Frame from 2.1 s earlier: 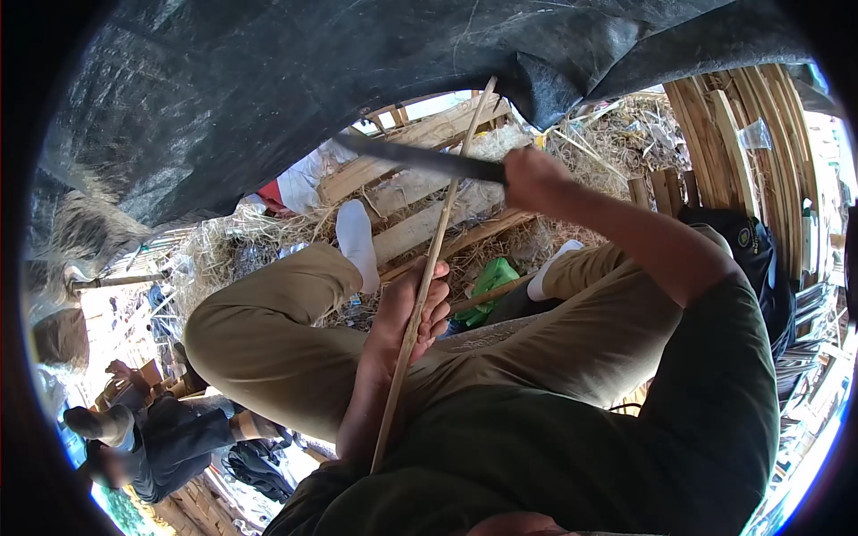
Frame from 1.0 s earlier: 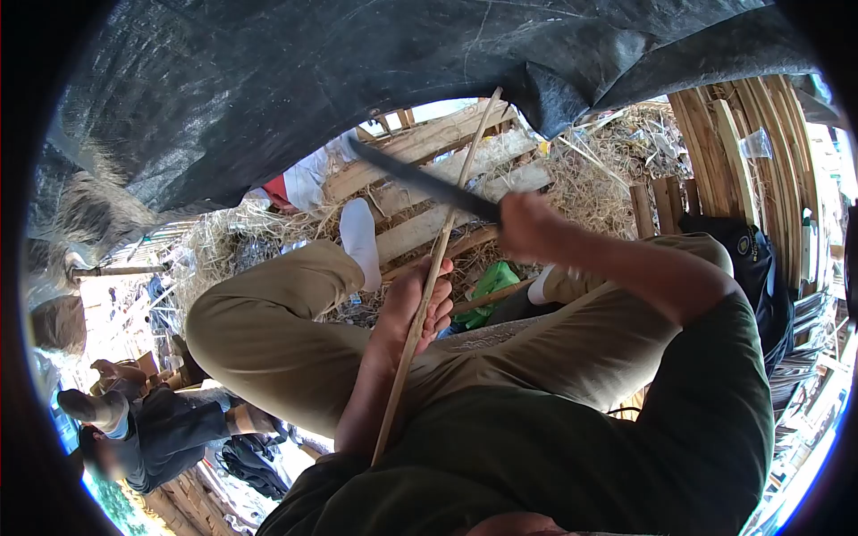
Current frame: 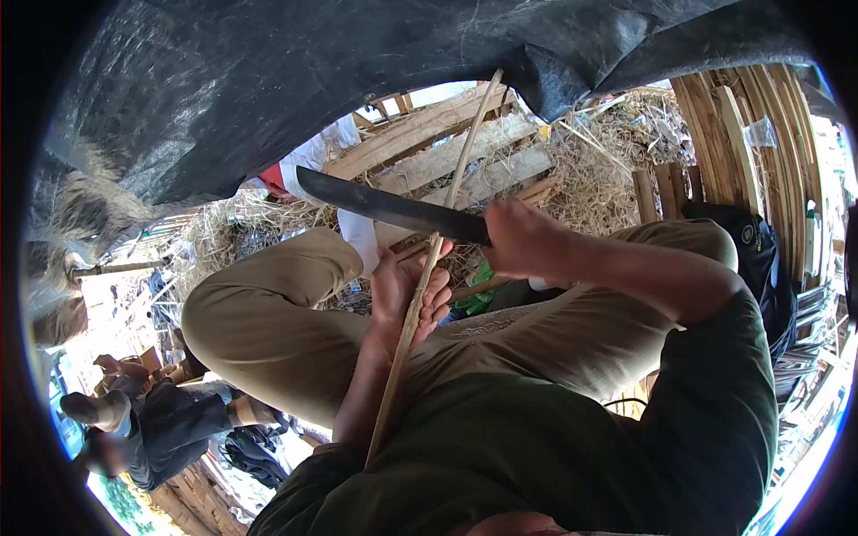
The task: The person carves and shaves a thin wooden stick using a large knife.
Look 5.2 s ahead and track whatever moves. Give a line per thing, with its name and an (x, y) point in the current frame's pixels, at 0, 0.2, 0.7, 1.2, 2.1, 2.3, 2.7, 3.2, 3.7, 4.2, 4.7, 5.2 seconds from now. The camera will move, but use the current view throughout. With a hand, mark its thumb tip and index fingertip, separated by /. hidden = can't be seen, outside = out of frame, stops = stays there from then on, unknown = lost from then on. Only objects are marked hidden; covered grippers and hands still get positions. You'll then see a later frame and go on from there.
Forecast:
large dark-bladed knife: (429, 218) (469, 152) (460, 169) (431, 225) (424, 239) (423, 239) (432, 245) (508, 171) (496, 175) (420, 292) (421, 302) (426, 265)
thin wooden stick: (428, 268) (431, 260) (433, 261) (433, 261) (431, 251) (431, 250) (437, 243) (440, 261) (440, 280) (447, 292) (453, 289) (448, 281)
left hand: (376, 238)/(452, 245) (371, 236)/(450, 247) (370, 234)/(446, 247) (373, 235)/(436, 261) (407, 222)/(463, 232) (424, 225)/(455, 239) (437, 223)/(451, 244) (450, 240)/(457, 253) (446, 259)/(464, 263) (432, 299)/(467, 254) (440, 281)/(479, 253) (446, 263)/(475, 251)
right hand: (496, 243)/(498, 227) (516, 197)/(522, 183) (506, 206)/(514, 191) (449, 267)/(499, 252) (443, 247)/(499, 284) (446, 248)/(500, 292) (456, 254)/(506, 305) (525, 212)/(580, 241) (518, 185)/(545, 228) (457, 347)/(457, 301) (443, 307)/(472, 326) (468, 276)/(521, 308)

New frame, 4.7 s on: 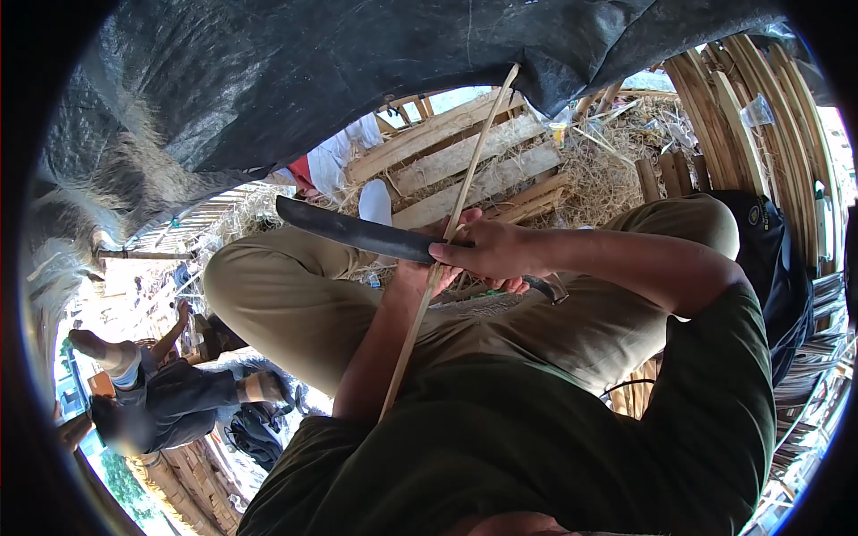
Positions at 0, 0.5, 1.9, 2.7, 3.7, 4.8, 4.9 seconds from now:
large dark-bladed knife: (414, 247) (410, 192) (454, 126) (459, 119) (448, 128) (460, 122) (436, 158)
thin wooden stick: (446, 241) (444, 238) (419, 212) (424, 203) (421, 203) (426, 203) (426, 209)
left hand: (432, 229)/(473, 214) (441, 220)/(469, 212) (423, 207)/(426, 218) (426, 199)/(427, 217) (421, 211)/(423, 216) (429, 209)/(432, 214) (428, 213)/(432, 217)
right hand: (432, 248)/(463, 278) (442, 198)/(499, 242) (474, 138)/(508, 146) (481, 123)/(509, 136) (464, 137)/(492, 151) (468, 142)/(497, 157) (459, 157)/(487, 170)

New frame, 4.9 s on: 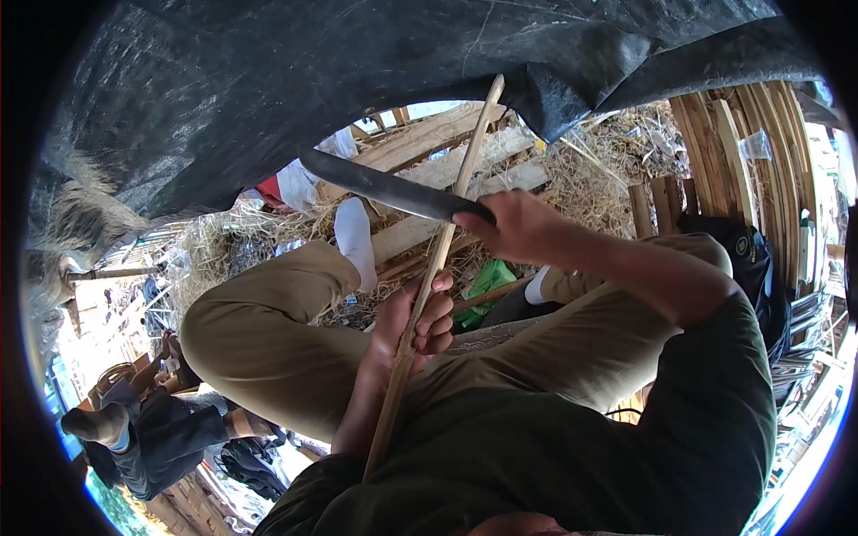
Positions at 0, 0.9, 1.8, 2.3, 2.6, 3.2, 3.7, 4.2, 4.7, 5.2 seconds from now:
large dark-bladed knife: (436, 204) (430, 223) (457, 157) (464, 167) (469, 152) (433, 217) (456, 178) (470, 157) (451, 176) (431, 208)
left hand: (433, 278)/(441, 286) (433, 268)/(450, 272) (428, 270)/(443, 268) (432, 274)/(451, 267) (427, 274)/(450, 262) (434, 272)/(459, 260) (431, 266)/(453, 253) (433, 275)/(457, 262) stops
right hand: (465, 208)/(490, 215) (465, 233)/(477, 220) (478, 172)/(498, 181) (482, 190)/(504, 194) (489, 177)/(508, 179) (466, 243)/(481, 224) (478, 212)/(499, 206) (487, 189)/(512, 183) (476, 203)/(499, 193) (467, 215)/(492, 216)

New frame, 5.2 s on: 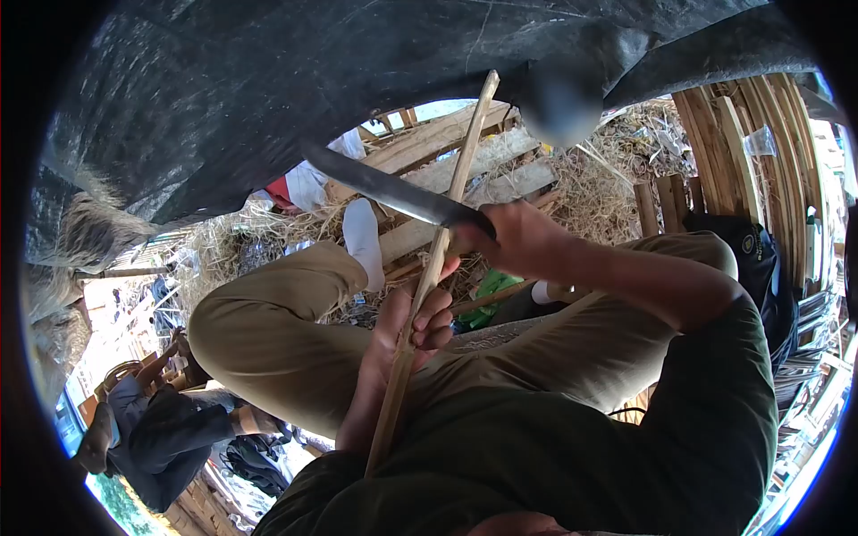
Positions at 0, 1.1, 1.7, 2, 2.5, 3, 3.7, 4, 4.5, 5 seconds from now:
large dark-bladed knife: (434, 208) (457, 170) (454, 182) (460, 169) (430, 235) (441, 234) (457, 271) (479, 267) (494, 240) (511, 231)
thin wooden stick: (432, 271) (434, 265) (436, 267) (435, 264) (444, 269) (446, 265) (452, 258) (454, 259) (453, 289) (396, 330)
left hand: (430, 281)/(457, 265) (429, 273)/(453, 258) (433, 269)/(453, 259) (425, 260)/(450, 255) (440, 266)/(448, 283) (442, 267)/(466, 269) (448, 262)/(468, 250) (454, 255)/(476, 246) (440, 311)/(468, 326) (382, 354)/(416, 358)
right hand: (469, 214)/(495, 216) (484, 191)/(506, 173) (496, 209)/(484, 181) (500, 194)/(496, 167) (456, 263)/(487, 249) (453, 250)/(495, 281) (470, 279)/(514, 340) (487, 271)/(537, 335) (493, 247)/(542, 291) (493, 260)/(527, 278)

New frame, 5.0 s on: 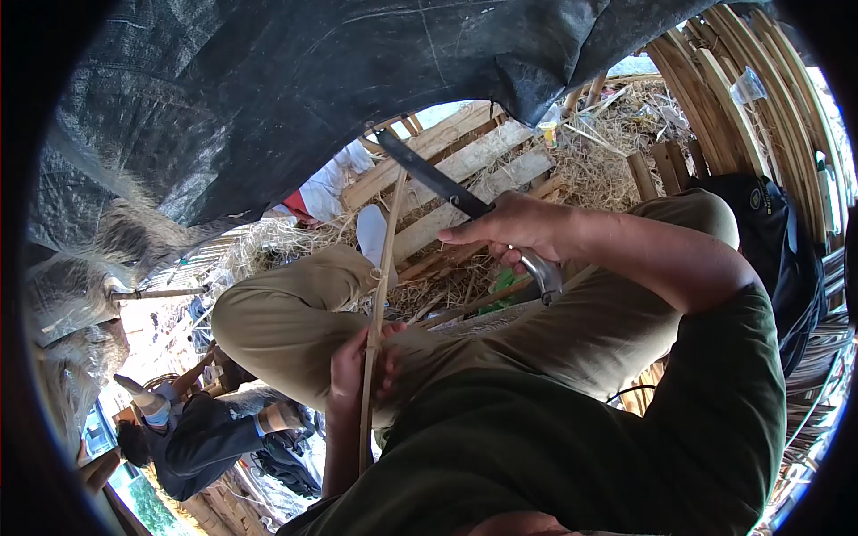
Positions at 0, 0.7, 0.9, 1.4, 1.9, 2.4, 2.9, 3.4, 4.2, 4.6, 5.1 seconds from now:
large dark-bladed knife: (459, 197) (474, 150) (479, 156) (424, 222) (419, 221) (423, 220) (402, 179) (459, 163) (470, 149) (472, 149) (458, 151)
thin wooden stick: (379, 303) (395, 280) (398, 281) (427, 273) (428, 263) (430, 260) (410, 263) (432, 261) stops
left hand: (367, 324)/(400, 330) (389, 279)/(406, 286) (399, 255)/(416, 262) (413, 233)/(453, 252) (408, 235)/(451, 253) (422, 235)/(442, 257) (422, 238)/(428, 240) (430, 229)/(447, 252) (426, 239)/(444, 261) (430, 244)/(444, 267) (422, 248)/(437, 272)
right hand: (443, 224)/(484, 240) (508, 162)/(513, 136) (507, 177)/(518, 152) (447, 259)/(463, 250) (428, 229)/(455, 258) (437, 218)/(451, 262) (438, 191)/(487, 240) (477, 175)/(518, 158) (494, 157)/(514, 141) (485, 153)/(513, 156) (471, 156)/(500, 156)

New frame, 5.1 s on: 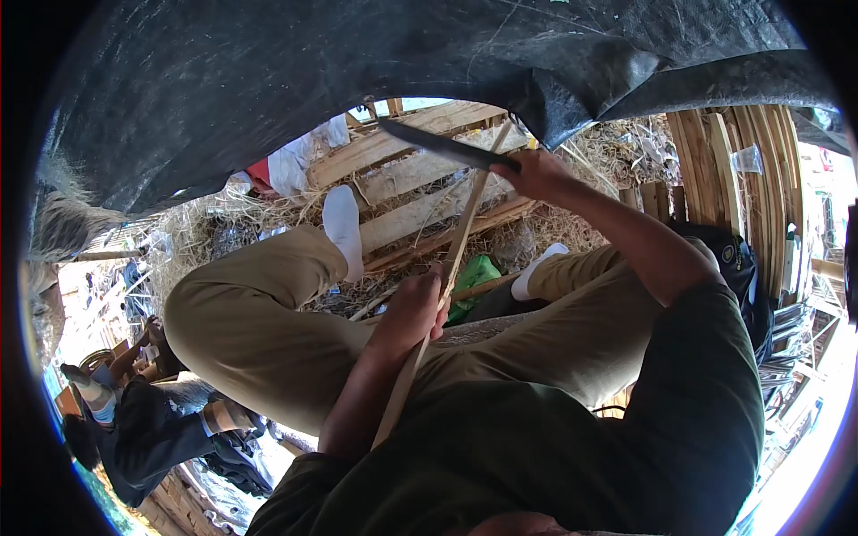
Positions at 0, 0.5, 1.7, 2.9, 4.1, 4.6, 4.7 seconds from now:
large dark-bladed knife: (476, 157) (481, 148) (431, 209) (428, 242) (445, 268) (468, 191) (478, 177)
right hand: (493, 168)/(516, 171) (497, 163)/(515, 175) (463, 215)/(490, 232) (460, 254)/(483, 254) (452, 271)/(491, 310) (489, 232)/(520, 249) (506, 229)/(531, 212)

